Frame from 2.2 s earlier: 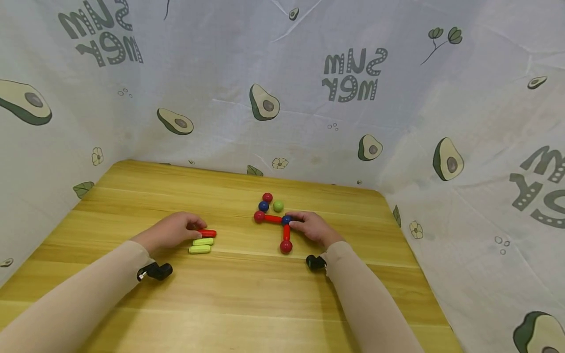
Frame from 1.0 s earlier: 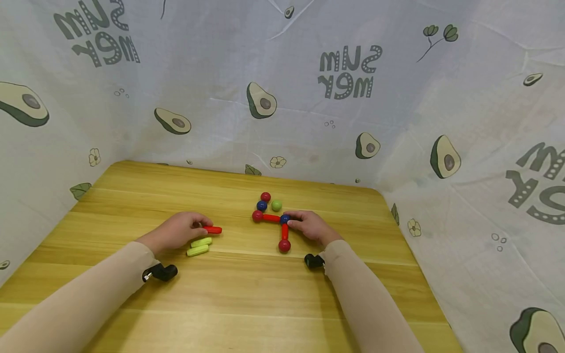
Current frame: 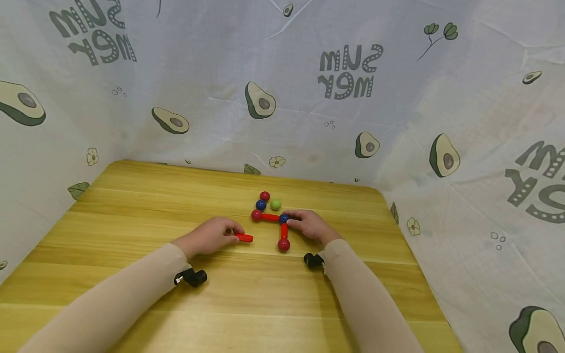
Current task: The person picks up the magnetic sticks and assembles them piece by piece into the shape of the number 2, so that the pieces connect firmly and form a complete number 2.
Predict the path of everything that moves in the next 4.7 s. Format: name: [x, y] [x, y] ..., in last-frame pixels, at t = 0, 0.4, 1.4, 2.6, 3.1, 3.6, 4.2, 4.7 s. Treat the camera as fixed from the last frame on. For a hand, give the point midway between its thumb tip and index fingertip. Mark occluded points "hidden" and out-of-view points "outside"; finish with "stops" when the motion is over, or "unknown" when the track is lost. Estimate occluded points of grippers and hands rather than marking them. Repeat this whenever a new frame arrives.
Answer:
red magnetic stick: [244, 237] [250, 241] [264, 243] [268, 243] stops
left hand: [251, 239] [258, 242] [272, 245] stops

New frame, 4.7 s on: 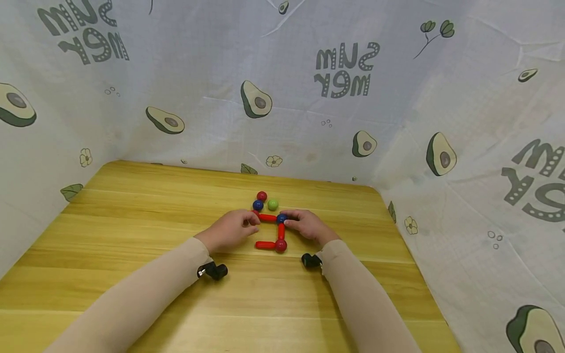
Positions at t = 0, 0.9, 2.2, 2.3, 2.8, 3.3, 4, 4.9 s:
blue magnetic ball: [258, 205] [258, 205] [244, 206] [242, 209] [235, 220] [234, 226] [241, 235] [245, 240]
left hand: [269, 229] [270, 204] [254, 205] [253, 208] [247, 221] [246, 227] [253, 237] [258, 242]
right hand: [292, 218] [292, 218] [292, 218] [292, 218] [298, 211] [283, 237] [276, 249] [276, 249]

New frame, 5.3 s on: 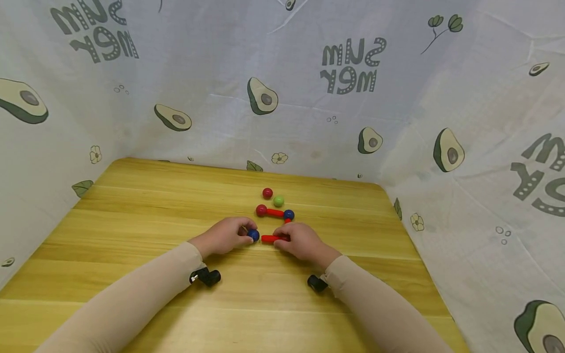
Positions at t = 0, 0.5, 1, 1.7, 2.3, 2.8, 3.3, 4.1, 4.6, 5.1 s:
yellow-green magnetic stick: hidden hidden hidden hidden [205, 237] [205, 238] [205, 236] [223, 233] [237, 244] [243, 247]
left hand: [265, 238] [267, 240] [268, 240] [260, 234] [219, 233] [216, 238] [216, 237] [235, 233] [250, 244] [257, 247]

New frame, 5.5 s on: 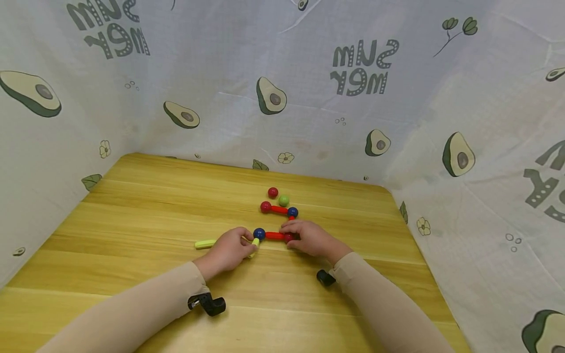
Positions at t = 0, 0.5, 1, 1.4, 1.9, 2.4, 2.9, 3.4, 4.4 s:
yellow-green magnetic stick: [254, 246] [255, 247] [256, 247] [256, 249] [257, 249] [257, 249] [264, 254] stops
left hand: [265, 247] [266, 246] [266, 245] [267, 244] [268, 244] [268, 244] [264, 208] [282, 192] [282, 195]

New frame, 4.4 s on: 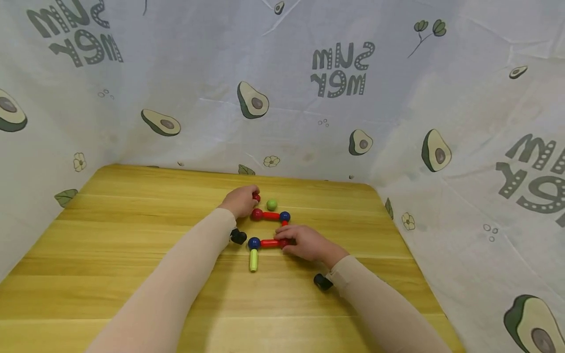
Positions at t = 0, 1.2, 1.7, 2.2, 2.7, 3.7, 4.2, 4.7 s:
red magnetic ball: [256, 197] [230, 216] [225, 226] [227, 236] [228, 241] [236, 267] [244, 275] [249, 271]
left hand: [268, 198] [243, 217] [237, 227] [239, 237] [240, 244] [248, 271] [256, 280] [260, 275]
right hand: [287, 247] [270, 242] [264, 243] [262, 245] [262, 245] stops

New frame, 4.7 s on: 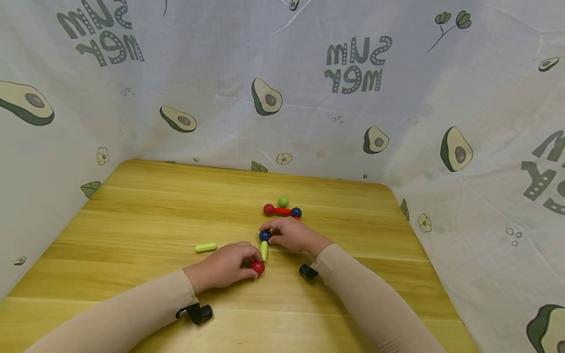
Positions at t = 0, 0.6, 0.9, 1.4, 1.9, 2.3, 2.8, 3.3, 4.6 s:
yellow-green magnetic stick: [206, 247] [206, 247] [206, 247] [206, 247] [206, 247] [206, 247] [206, 247] [206, 247] [223, 245]
left hand: [269, 272] [269, 271] [271, 272] [269, 275] [269, 276] [271, 273] [270, 272] [233, 254] [233, 250]
right hand: [273, 238] [273, 237] [273, 238] [282, 236] [299, 243] stops

